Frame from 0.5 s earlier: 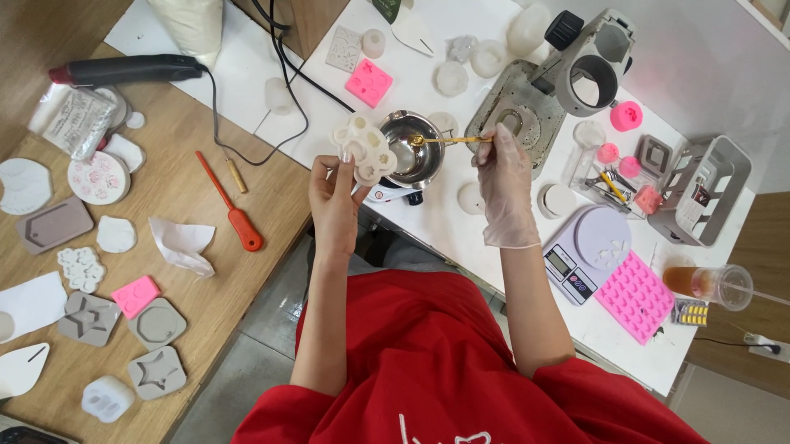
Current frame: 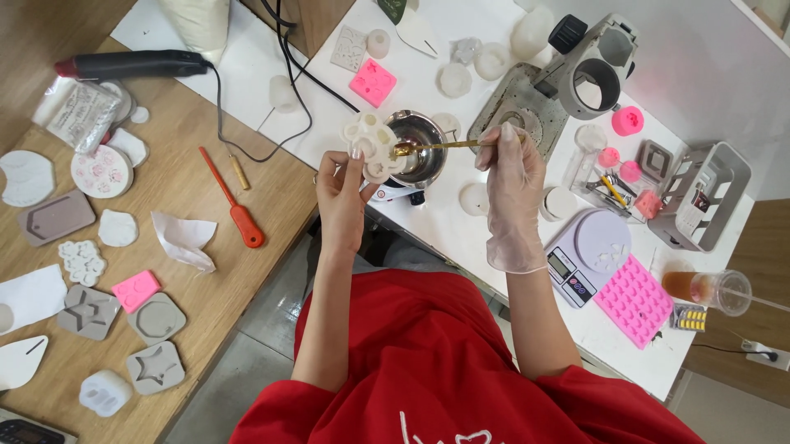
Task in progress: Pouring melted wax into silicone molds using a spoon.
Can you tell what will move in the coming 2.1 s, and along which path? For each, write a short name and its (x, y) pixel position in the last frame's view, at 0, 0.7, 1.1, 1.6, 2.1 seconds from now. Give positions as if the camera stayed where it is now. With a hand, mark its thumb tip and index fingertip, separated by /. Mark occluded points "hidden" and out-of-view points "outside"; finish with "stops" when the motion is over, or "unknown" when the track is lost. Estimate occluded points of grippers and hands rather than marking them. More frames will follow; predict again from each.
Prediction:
gold long-handled spoon: (439, 146) (435, 148) (429, 156) (445, 146) (423, 169)
right hand: (511, 128)/(485, 142) (499, 134)/(474, 149) (472, 154)/(457, 168) (503, 139)/(480, 145) (447, 165)/(441, 159)

